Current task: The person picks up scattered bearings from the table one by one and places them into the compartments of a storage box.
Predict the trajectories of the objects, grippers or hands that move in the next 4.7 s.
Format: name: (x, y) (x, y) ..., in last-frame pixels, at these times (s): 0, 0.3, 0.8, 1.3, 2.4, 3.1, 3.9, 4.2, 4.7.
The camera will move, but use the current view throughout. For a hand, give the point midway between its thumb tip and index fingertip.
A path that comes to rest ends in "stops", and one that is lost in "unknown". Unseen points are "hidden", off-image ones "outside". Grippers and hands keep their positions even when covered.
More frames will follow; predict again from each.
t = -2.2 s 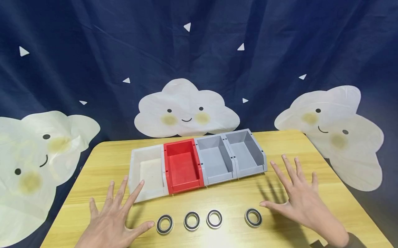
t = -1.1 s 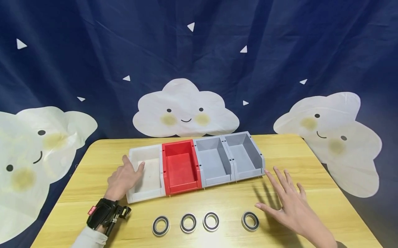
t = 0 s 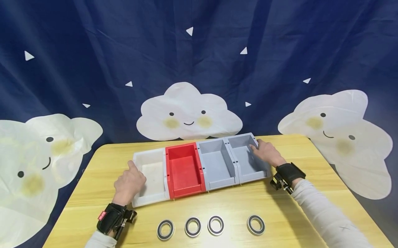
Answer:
four-compartment white, red and gray storage box: (200, 169) (201, 169) (204, 170) (205, 172) stops
black and silver ball bearing: (256, 225) (256, 225) (256, 225) (256, 225) (256, 225) (256, 225) (255, 224) (255, 224) (260, 211)
right hand: (254, 145) (255, 150) (260, 154) (263, 159) (267, 149) (246, 209) (249, 227) (249, 227) (252, 212)

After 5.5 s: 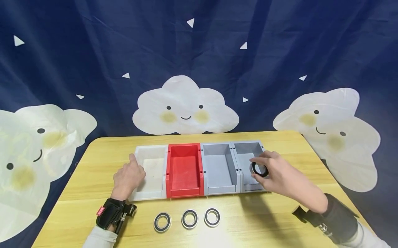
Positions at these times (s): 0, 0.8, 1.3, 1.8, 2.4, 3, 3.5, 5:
black and silver ball bearing: (259, 168) (252, 147) (247, 151) (246, 156) (245, 159) (245, 163) stops
right hand: (251, 170) (247, 151) (242, 155) (243, 158) (245, 163) (242, 155) (234, 148) (203, 222)

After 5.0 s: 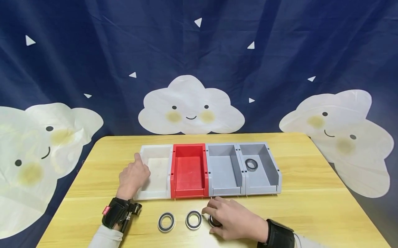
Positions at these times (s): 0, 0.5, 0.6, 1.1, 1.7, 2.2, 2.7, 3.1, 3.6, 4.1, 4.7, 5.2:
black and silver ball bearing: (215, 219) (215, 219) (216, 219) (216, 219) (217, 210) (220, 198) (224, 178) (226, 169) (224, 159) (222, 156) (218, 160) (217, 163)
right hand: (207, 224) (212, 226) (212, 225) (212, 225) (213, 217) (215, 205) (218, 183) (220, 172) (218, 162) (217, 159) (218, 165) (218, 168)

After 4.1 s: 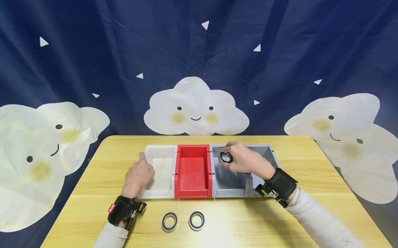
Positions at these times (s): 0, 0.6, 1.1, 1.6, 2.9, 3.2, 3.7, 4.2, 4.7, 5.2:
black and silver ball bearing: (226, 157) (222, 161) (221, 164) stops
right hand: (221, 160) (222, 166) (221, 169) (220, 169) (190, 193) (184, 217) (186, 227) (192, 226) stops

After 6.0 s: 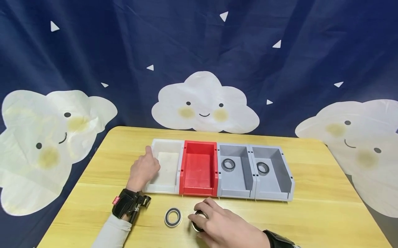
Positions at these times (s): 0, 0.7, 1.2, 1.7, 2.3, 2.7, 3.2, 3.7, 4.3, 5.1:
black and silver ball bearing: (200, 221) (204, 196) (202, 173) (199, 164) (196, 158) (194, 161) (194, 164) stops
right hand: (193, 229) (198, 202) (196, 179) (193, 168) (190, 161) (190, 166) (193, 168) (194, 170) (193, 172) (173, 201)

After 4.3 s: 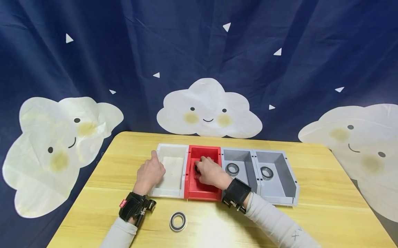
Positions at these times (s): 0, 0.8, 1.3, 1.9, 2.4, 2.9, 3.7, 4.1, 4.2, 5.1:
black and silver ball bearing: (178, 221) (178, 221) (177, 221) (176, 223) (176, 223) (176, 223) (174, 219) (172, 205) (172, 199) (164, 162)
right hand: (198, 176) (178, 203) (170, 227) (174, 230) (173, 230) (175, 230) (173, 224) (171, 210) (170, 204) (163, 168)

